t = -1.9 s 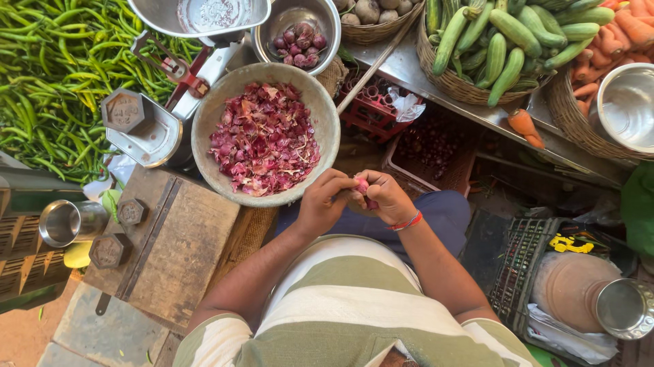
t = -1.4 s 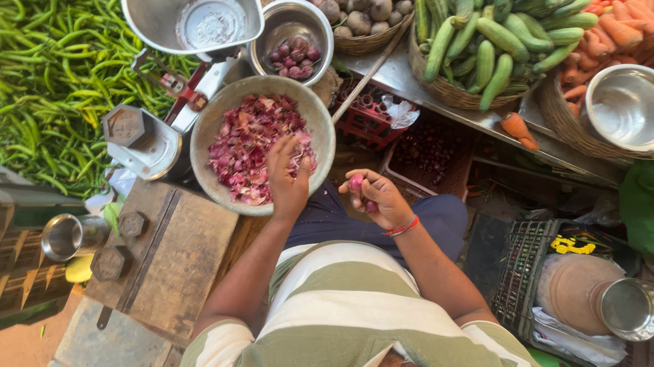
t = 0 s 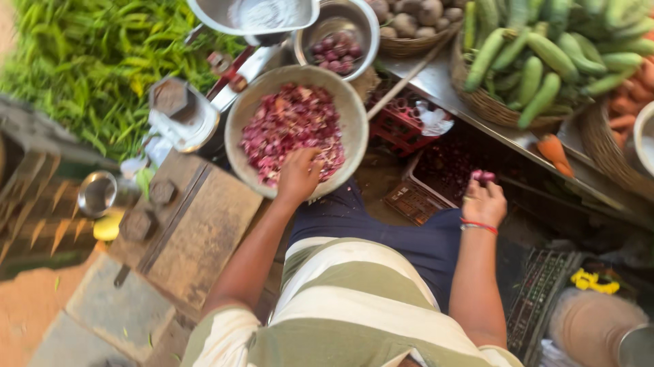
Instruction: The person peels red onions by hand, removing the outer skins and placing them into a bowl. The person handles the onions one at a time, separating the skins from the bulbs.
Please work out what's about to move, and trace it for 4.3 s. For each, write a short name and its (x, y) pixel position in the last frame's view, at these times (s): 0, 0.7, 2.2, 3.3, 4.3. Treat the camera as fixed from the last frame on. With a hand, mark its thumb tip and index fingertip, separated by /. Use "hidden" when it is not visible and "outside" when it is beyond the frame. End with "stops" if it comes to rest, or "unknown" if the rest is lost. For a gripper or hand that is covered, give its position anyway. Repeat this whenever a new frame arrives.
left hand: (318, 163)/(318, 153) (332, 132)/(330, 130) (309, 134)/(290, 113) (291, 129)/(284, 117) (315, 151)/(323, 135)
right hand: (486, 175)/(488, 174) (452, 183)/(451, 177) (360, 181)/(357, 177) (363, 187)/(358, 182) (326, 168)/(324, 148)

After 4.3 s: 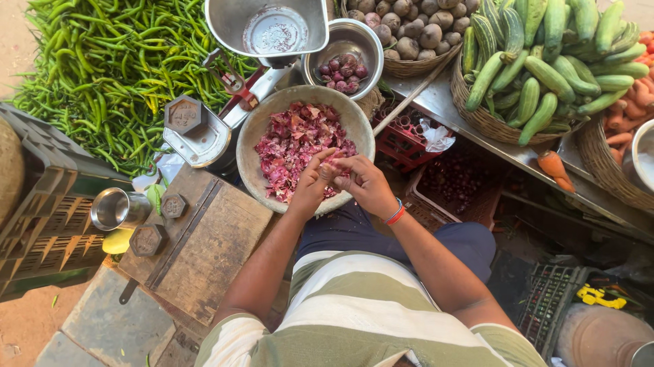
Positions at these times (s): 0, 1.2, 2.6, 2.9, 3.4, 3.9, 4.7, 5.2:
small red onion: hidden hidden hidden hidden hidden hidden (295, 159) (330, 173)
left hand: (328, 165)/(335, 150) (346, 174)/(328, 156) (315, 163)/(318, 156) (312, 158)/(317, 161) (303, 180)/(301, 178) (309, 182)/(310, 171) (301, 171)/(299, 155) (332, 185)/(327, 165)
right hand: (338, 181)/(336, 161) (364, 180)/(358, 172) (336, 178)/(332, 155) (329, 166)/(323, 152) (354, 133)/(349, 139) (354, 168)/(348, 160) (357, 183)/(351, 176) (344, 180)/(337, 167)

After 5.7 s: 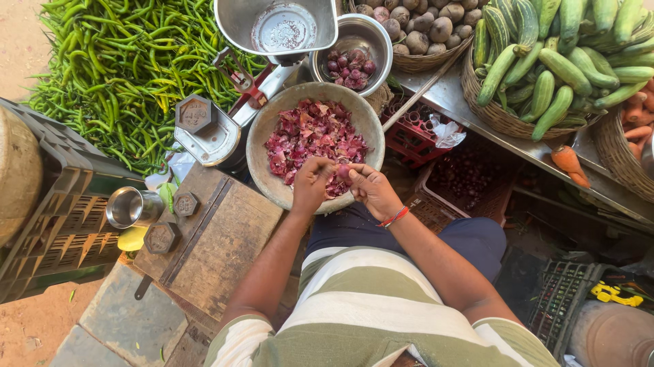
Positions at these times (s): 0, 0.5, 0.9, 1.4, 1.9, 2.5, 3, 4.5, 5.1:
small red onion: hidden hidden hidden hidden hidden hidden hidden (333, 162) (356, 175)
left hand: (332, 169)/(334, 164) (328, 160)/(330, 154) (348, 153)/(349, 151) (322, 150)/(325, 145) (310, 136)/(308, 115) (325, 147)/(325, 138) (316, 146)/(302, 135) (331, 161)/(331, 159) (357, 181)/(355, 168)
right hand: (353, 174)/(347, 170) (370, 169)/(367, 160) (382, 185)/(377, 179) (381, 187)/(376, 181) (375, 186)/(370, 181) (373, 188)/(367, 182) (371, 189)/(364, 183) (346, 178)/(342, 163) (362, 172)/(348, 167)

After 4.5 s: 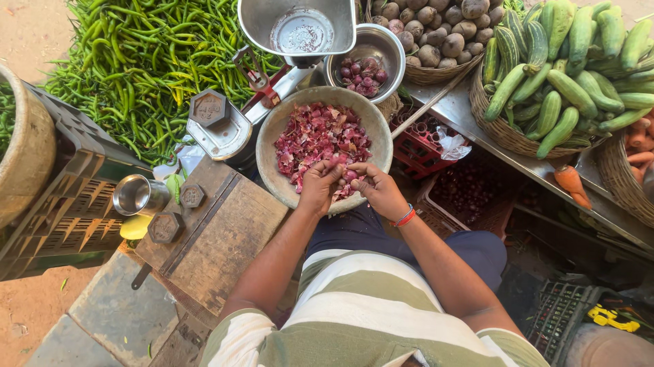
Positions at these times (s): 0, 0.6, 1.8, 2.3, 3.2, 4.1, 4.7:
small red onion: (341, 166) (363, 179) (358, 180) (360, 183) (374, 183) (364, 185) (366, 189)
left hand: (339, 165)/(339, 163) (364, 186)/(363, 173) (354, 179)/(356, 175) (353, 187)/(348, 185) (337, 163)/(336, 164) (361, 185)/(357, 184) (355, 184)/(354, 182)
right hand: (353, 182)/(350, 167) (369, 177)/(356, 172) (364, 179)/(357, 176) (362, 191)/(358, 177) (369, 187)/(365, 174) (372, 189)/(366, 177) (370, 197)/(367, 182)

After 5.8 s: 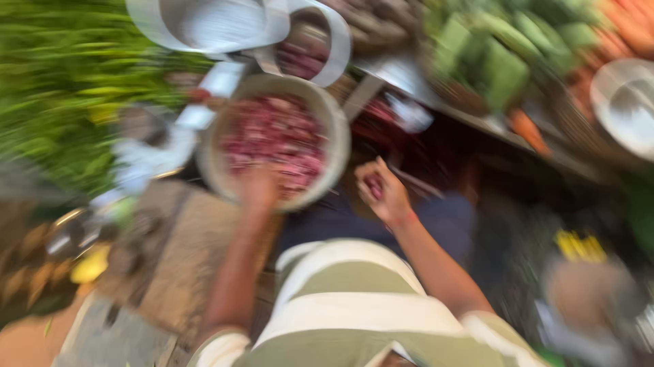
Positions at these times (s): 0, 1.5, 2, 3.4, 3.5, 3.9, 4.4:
small red onion: hidden hidden hidden (339, 166) (341, 167) (349, 170) (343, 178)
left hand: (278, 175)/(277, 180) (295, 153)/(293, 147) (295, 159)/(296, 149) (344, 177)/(342, 156) (346, 177)/(341, 157) (346, 179)/(343, 165) (335, 164)/(335, 165)
right hand: (381, 160)/(366, 177) (418, 191)/(413, 185) (399, 194)/(392, 187) (349, 179)/(346, 159) (348, 175)/(342, 158) (360, 169)/(346, 163) (349, 179)/(339, 171)

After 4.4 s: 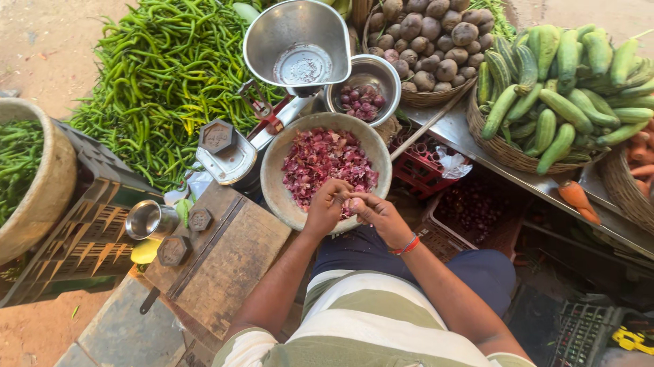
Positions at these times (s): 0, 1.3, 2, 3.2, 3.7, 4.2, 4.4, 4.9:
small red onion: (354, 205) (356, 208) (362, 212) (374, 217) (373, 223) (479, 217) hidden hidden
left hand: (347, 191)/(346, 192) (355, 207)/(352, 203) (357, 210)/(353, 208) (365, 223)/(368, 211) (364, 222)/(370, 222) (356, 223)/(358, 218) (335, 203)/(329, 190) (339, 167)/(329, 152)
right hand: (359, 205)/(349, 198) (365, 208)/(356, 203) (374, 204)/(360, 216) (370, 231)/(372, 208) (368, 231)/(373, 218) (466, 218)/(465, 216) (459, 221)/(459, 211) (423, 230)/(420, 222)

